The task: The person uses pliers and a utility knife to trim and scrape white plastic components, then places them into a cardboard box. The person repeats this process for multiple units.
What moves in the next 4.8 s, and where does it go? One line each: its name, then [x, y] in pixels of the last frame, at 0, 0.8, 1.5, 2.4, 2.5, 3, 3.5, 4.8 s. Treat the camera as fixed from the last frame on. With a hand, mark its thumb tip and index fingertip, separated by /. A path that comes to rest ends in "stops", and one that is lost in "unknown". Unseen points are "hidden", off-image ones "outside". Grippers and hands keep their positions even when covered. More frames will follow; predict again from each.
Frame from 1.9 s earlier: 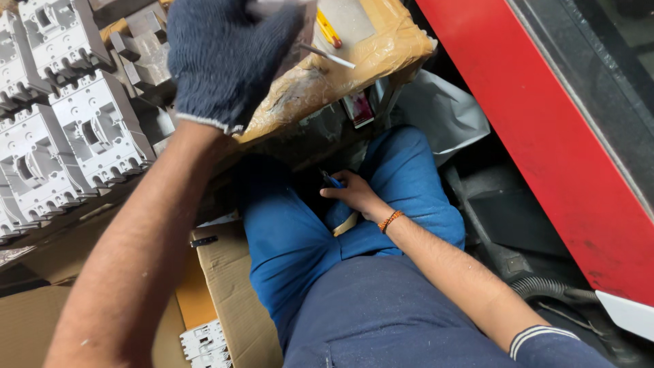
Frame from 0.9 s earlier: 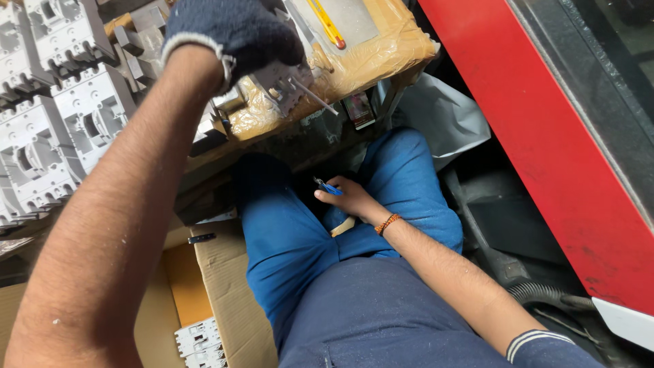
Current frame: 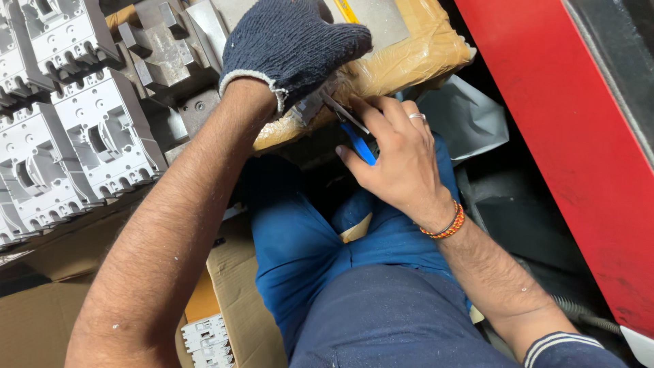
white plastic breaker housing: [309, 94] [322, 78] [321, 80] [298, 229] [299, 230] [305, 225] stops
blue-handled cutting pliers: [356, 141] [384, 146] [432, 151] [374, 181] [376, 175] outside hidden [374, 14]
flat metal file with tan handle: hidden hidden hidden [335, 37] [335, 37] [335, 37] [335, 37] [356, 190]
left hand: [364, 42]/[328, 43] [363, 29]/[321, 23] [370, 17]/[320, 9] [295, 260]/[285, 216] [295, 259]/[278, 219] [275, 217]/[288, 211] [274, 216]/[285, 212] [280, 220]/[287, 207]
right hand: [343, 151]/[356, 99] [376, 155]/[374, 125] [448, 133]/[426, 135] [365, 188]/[367, 166] [367, 189]/[370, 166] [371, 10]/outside [353, 5]/outside [361, 185]/[363, 201]

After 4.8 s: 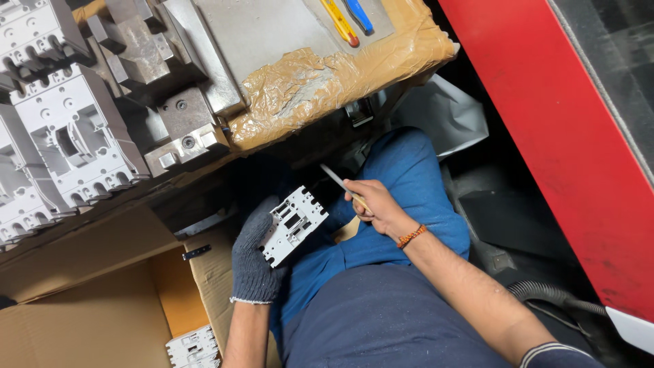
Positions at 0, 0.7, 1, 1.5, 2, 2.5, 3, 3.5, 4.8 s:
white plastic breaker housing: [292, 226] [308, 88] [309, 82] [310, 82] [305, 83] [309, 84] [308, 76] [307, 77] [309, 66]
flat metal file with tan handle: [343, 187] [332, 190] [335, 186] [331, 190] [339, 158] [321, 116] [319, 112] [320, 111] [332, 181]
left hand: [268, 221]/[273, 207] [339, 89]/[315, 50] [351, 48]/[311, 39] [359, 44]/[316, 48] [360, 44]/[314, 37] [363, 42]/[317, 40] [343, 36]/[312, 44] [345, 47]/[315, 45] [334, 18]/outside
right hand: [348, 181]/[350, 198] [334, 189]/[342, 209] [337, 186]/[341, 204] [333, 194]/[342, 208] [345, 168]/[353, 188] [329, 124]/[332, 143] [327, 125]/[337, 148] [327, 124]/[335, 148] [332, 181]/[338, 196]

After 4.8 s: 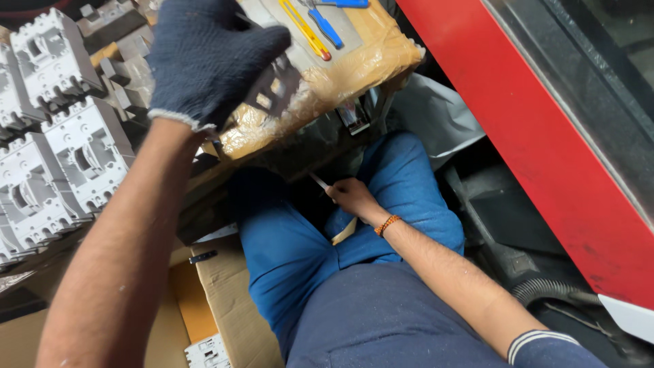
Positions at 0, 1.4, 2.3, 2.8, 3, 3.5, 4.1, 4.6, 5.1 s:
white plastic breaker housing: [270, 82] [271, 68] [284, 90] stops
flat metal file with tan handle: [324, 186] [320, 189] [319, 190] [319, 190] [318, 189] [321, 143] [293, 119] [299, 127] [299, 125]
left hand: [284, 41]/[268, 8] [277, 76]/[268, 16] [317, 59]/[288, 56] [319, 59]/[291, 50] [317, 60]/[293, 51] [321, 61]/[298, 49] [311, 69]/[294, 72] [312, 66]/[295, 66] [314, 57]/[293, 65]
right hand: [324, 187]/[331, 201] [320, 190]/[328, 204] [319, 194]/[332, 207] [317, 192]/[332, 206] [318, 192]/[330, 205] [329, 151]/[337, 171] [302, 122]/[308, 141] [307, 132]/[318, 153] [307, 131]/[314, 150]

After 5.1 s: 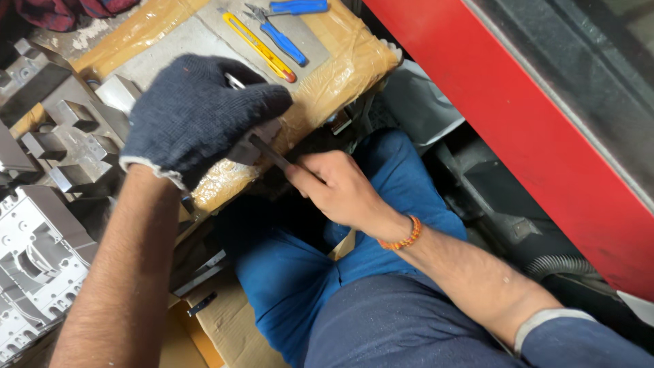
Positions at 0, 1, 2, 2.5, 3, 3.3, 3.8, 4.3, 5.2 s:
white plastic breaker housing: [253, 136] [278, 174] [282, 276] [284, 273] [284, 270] [286, 268] [288, 277] [306, 272] [268, 288]
flat metal file with tan handle: [278, 159] [323, 198] [277, 130] [239, 85] [249, 87] stops
yellow utility knife: [259, 46] [259, 46] [259, 46] [259, 46] [249, 33] [244, 39] [351, 187] [362, 228] [347, 268]
left hand: [280, 97]/[258, 103] [314, 178]/[270, 136] [240, 275]/[263, 256] [242, 273]/[263, 253] [249, 268]/[267, 248] [252, 268]/[267, 249] [260, 278]/[268, 254] [253, 281]/[284, 251] [279, 312]/[289, 265]
right hand: [288, 169]/[300, 186] [327, 204]/[337, 220] [292, 160]/[308, 162] [240, 105]/[257, 98] [252, 30]/[265, 28] [262, 46]/[267, 41] [338, 200]/[350, 197] [349, 242]/[346, 239] [339, 267]/[331, 262]

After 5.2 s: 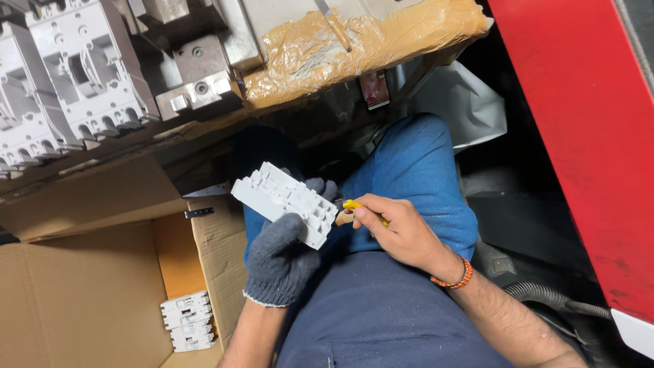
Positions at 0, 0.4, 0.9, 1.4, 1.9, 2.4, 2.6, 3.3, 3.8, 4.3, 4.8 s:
white plastic breaker housing: [286, 202] [277, 198] [278, 197] [275, 198] [273, 197] [272, 196] [273, 195] [274, 190] [283, 192] stops
yellow utility knife: [366, 212] [364, 207] [358, 201] [356, 202] [361, 211] [351, 209] [352, 211] [360, 213] [348, 223] [347, 250] [341, 229]
left hand: [293, 225]/[310, 192] [264, 203]/[301, 178] [259, 200]/[297, 174] [260, 203]/[288, 175] [261, 203]/[292, 173] [264, 202]/[292, 172] [264, 204]/[287, 171] [263, 193]/[292, 164] [280, 195]/[303, 168] [291, 196]/[293, 166] [297, 201]/[299, 169]
right hand: [357, 210]/[347, 206] [353, 205]/[347, 192] [346, 200]/[349, 189] [342, 202]/[346, 193] [346, 209]/[347, 200] [339, 206]/[340, 198] [339, 211]/[341, 202] [348, 210]/[349, 203] [334, 222]/[333, 216] [330, 266]/[328, 253] [333, 228]/[331, 218]

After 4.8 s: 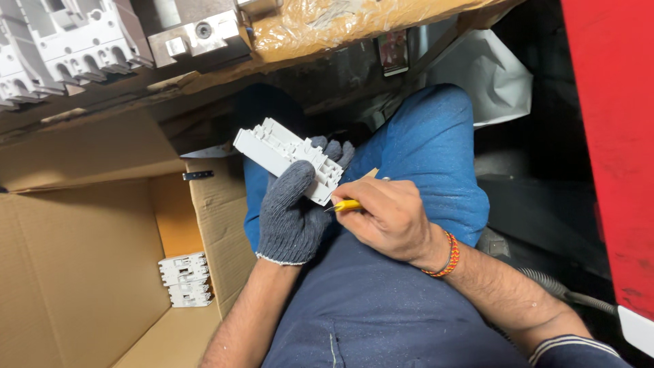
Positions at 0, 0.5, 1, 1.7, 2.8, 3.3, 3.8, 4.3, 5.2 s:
white plastic breaker housing: [289, 159] [281, 166] [326, 200] [364, 228] [361, 228] [347, 213] [309, 212] [322, 230] [329, 234]
yellow utility knife: [350, 205] [392, 198] [410, 168] [370, 186] [402, 176] [426, 144] [382, 190] [345, 213] [350, 221]
left hand: [304, 172]/[308, 137] [279, 170]/[293, 136] [308, 185]/[348, 171] [364, 226]/[374, 214] [361, 227]/[377, 208] [340, 192]/[377, 183] [286, 189]/[322, 171] [330, 209]/[338, 201] [339, 215]/[347, 208]
right hand: [341, 204]/[341, 193] [371, 200]/[373, 195] [401, 168]/[393, 154] [378, 192]/[361, 176] [410, 184]/[397, 171] [418, 144]/[410, 129] [384, 191]/[371, 174] [369, 219]/[348, 206] [367, 226]/[350, 215]

